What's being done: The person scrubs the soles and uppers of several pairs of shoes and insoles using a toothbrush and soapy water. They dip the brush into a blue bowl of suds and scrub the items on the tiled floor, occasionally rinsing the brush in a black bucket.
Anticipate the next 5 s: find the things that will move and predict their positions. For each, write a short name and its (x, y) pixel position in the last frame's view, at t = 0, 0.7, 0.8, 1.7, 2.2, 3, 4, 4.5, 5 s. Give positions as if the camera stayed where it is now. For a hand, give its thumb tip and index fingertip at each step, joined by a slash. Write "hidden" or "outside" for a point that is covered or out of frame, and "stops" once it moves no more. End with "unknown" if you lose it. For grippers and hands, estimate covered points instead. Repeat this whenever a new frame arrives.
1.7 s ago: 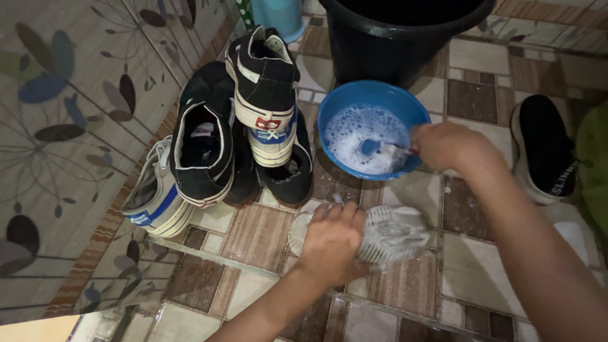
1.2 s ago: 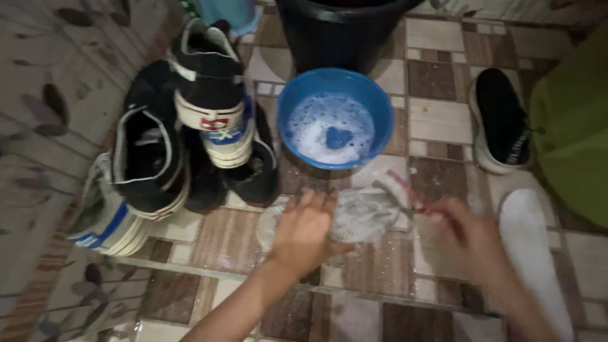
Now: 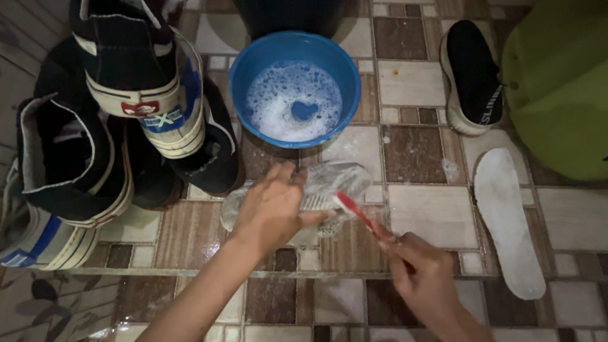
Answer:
red and white toothbrush: (366, 220) (384, 182) (388, 188) (415, 185) (393, 194) (406, 189) (470, 66) (485, 53) (506, 105)
black slip-on shoe with white sole: (302, 197) (319, 209) (318, 210) (349, 191) (345, 221) (380, 220) (470, 91) (399, 55) (399, 55)
black slip-on shoe with white sole: (472, 77) (472, 77) (472, 77) (472, 77) (472, 77) (472, 77) (472, 77) (467, 77) (454, 122)
left hand: (328, 220)/(296, 174) (339, 203)/(296, 214) (343, 216)/(293, 217) (300, 209)/(313, 167) (292, 208)/(314, 185) (333, 181)/(330, 161) (365, 197)/(370, 186) (340, 192)/(345, 180) (349, 196)/(352, 178)
right hand: (394, 249)/(384, 238) (396, 208)/(395, 185) (401, 218)/(399, 192) (432, 217)/(431, 187) (418, 218)/(409, 190) (384, 235)/(405, 175) (453, 94)/(447, 85) (466, 75)/(480, 69) (450, 132)/(473, 130)

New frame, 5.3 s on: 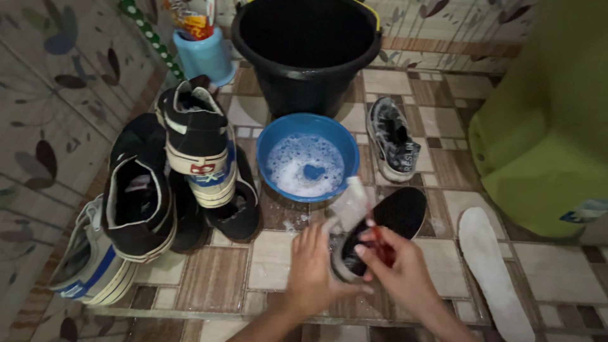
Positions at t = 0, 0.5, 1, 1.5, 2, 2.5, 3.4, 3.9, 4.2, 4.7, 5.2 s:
red and white toothbrush: (371, 228) (330, 173) (334, 179) (368, 180) (296, 168) (273, 175) (282, 240) (236, 300) (198, 326) (187, 315) (206, 294)
black slip-on shoe with white sole: (383, 231) (372, 236) (363, 233) stops
black bucket with yellow handle: (307, 53) (307, 53) (307, 53) (307, 53) (307, 53) (312, 40) (356, 41) (365, 74) (271, 76) (237, 81) (244, 76)
left hand: (367, 290)/(333, 218) (354, 286)/(329, 236) (338, 285)/(317, 222) (334, 223)/(323, 211) (294, 168)/(306, 183) (271, 169)/(285, 168) (295, 219)/(299, 232) (267, 263)/(281, 271) (231, 278)/(250, 287) (206, 257)/(232, 260) (217, 243)/(246, 241)
right hand: (361, 249)/(364, 242) (344, 180)/(339, 172) (346, 182)/(338, 179) (385, 198)/(373, 185) (351, 86)/(357, 92) (333, 88)/(334, 87) (398, 120)/(416, 83) (426, 167)/(445, 141) (364, 166)/(381, 108) (336, 177)/(378, 116) (330, 179)/(366, 115)

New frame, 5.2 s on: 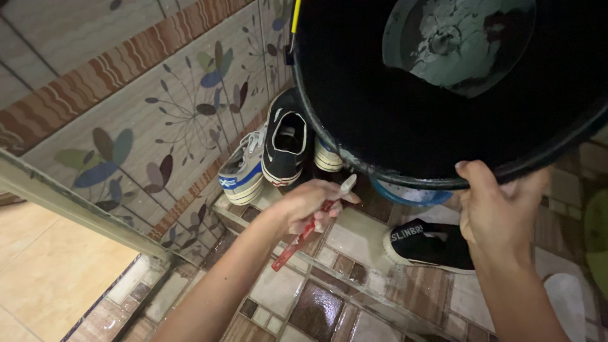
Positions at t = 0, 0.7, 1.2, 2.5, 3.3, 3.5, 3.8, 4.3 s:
red and white toothbrush: (314, 223) (316, 226) (320, 223) (344, 209) (436, 167) (465, 161) (427, 173) (496, 192)
black slip-on shoe with white sole: (439, 247) (439, 247) (439, 247) (439, 247) (439, 247) (439, 247) (442, 242) (425, 228)
black bucket with yellow handle: (451, 76) (451, 82) (449, 92) (471, 83) stops
left hand: (337, 191)/(355, 200) (346, 191)/(363, 199) (349, 194)/(368, 195) (356, 195)/(360, 195) (428, 155)/(428, 152) (433, 196)/(427, 188) (440, 254)/(430, 239) (422, 239)/(405, 233)
right hand: (467, 167)/(516, 131) (467, 171)/(492, 154) (463, 178)/(500, 152) (494, 96)/(482, 103) (442, 188)/(439, 172) (467, 174)/(469, 157) (442, 176)/(428, 170) (511, 209)/(503, 199)

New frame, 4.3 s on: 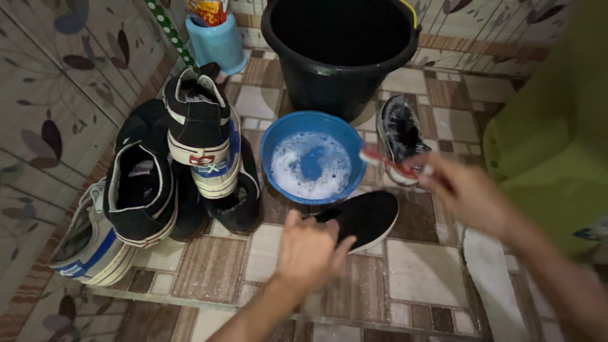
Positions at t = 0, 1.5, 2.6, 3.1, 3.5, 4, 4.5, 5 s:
red and white toothbrush: (402, 168) (402, 220) (385, 185) (383, 209) (373, 237) (375, 234) (381, 249) (390, 245)
black slip-on shoe with white sole: (350, 223) (349, 233) (348, 235) (353, 232) (354, 233) stops
left hand: (345, 243)/(327, 242) (341, 253)/(337, 258) (350, 259)/(344, 247) (309, 197)/(331, 213) (292, 190)/(352, 203) (293, 189)/(356, 211) (291, 192)/(355, 211) (297, 192)/(345, 216)
right hand: (420, 184)/(411, 172) (409, 255)/(404, 239) (405, 203)/(395, 189) (404, 228)/(394, 207) (385, 262)/(372, 236) (388, 262)/(374, 235) (390, 274)/(382, 259) (405, 277)/(396, 260)

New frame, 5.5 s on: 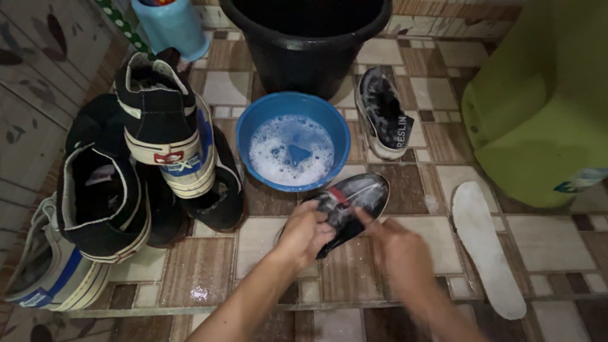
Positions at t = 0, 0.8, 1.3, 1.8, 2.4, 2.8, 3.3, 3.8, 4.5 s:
red and white toothbrush: (357, 212) (356, 160) (393, 195) (364, 231) (368, 254) (381, 241) (371, 223) (382, 210) (381, 222)
black slip-on shoe with white sole: (340, 214) (333, 222) (343, 229) (337, 234) (340, 234) (339, 233) (340, 231) (339, 227) (334, 229)
left hand: (320, 216)/(324, 199) (357, 239)/(338, 233) (326, 210)/(326, 210) (318, 201)/(339, 225) (327, 205)/(339, 225) (323, 205)/(343, 222) (335, 207)/(339, 222) (353, 245)/(338, 242) (318, 216)/(317, 224)
right hand: (388, 229)/(372, 204) (380, 183)/(359, 157) (407, 211)/(395, 189) (381, 249)/(371, 229) (393, 275)/(382, 266) (399, 253)/(391, 244) (397, 239)/(388, 226) (406, 221)/(393, 207) (390, 253)/(384, 250)

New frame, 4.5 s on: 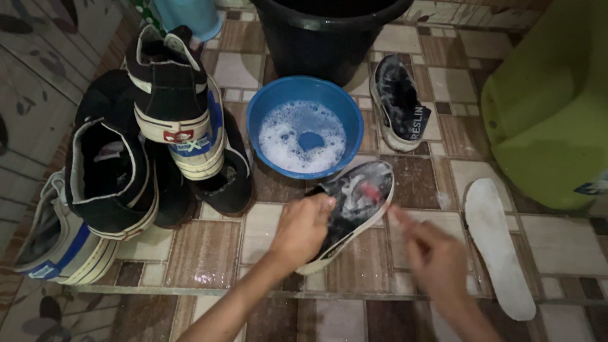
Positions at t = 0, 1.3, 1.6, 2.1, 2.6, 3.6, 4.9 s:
red and white toothbrush: (392, 209) (413, 198) (417, 201) (380, 133) (385, 166) (376, 223) (429, 174)
black slip-on shoe with white sole: (345, 214) (346, 212) (350, 213) (351, 216) (353, 217) (365, 201) (360, 190)
left hand: (329, 200)/(328, 209) (330, 194)/(327, 201) (348, 218)/(341, 227) (390, 233)/(379, 209) (314, 198)/(358, 198) (342, 205)/(380, 199) (340, 190)/(365, 188)
right hand: (401, 241)/(395, 238) (431, 215)/(421, 202) (427, 224)/(419, 213) (405, 159)/(387, 134) (403, 181)/(388, 159) (399, 248)/(387, 226) (437, 197)/(431, 180)

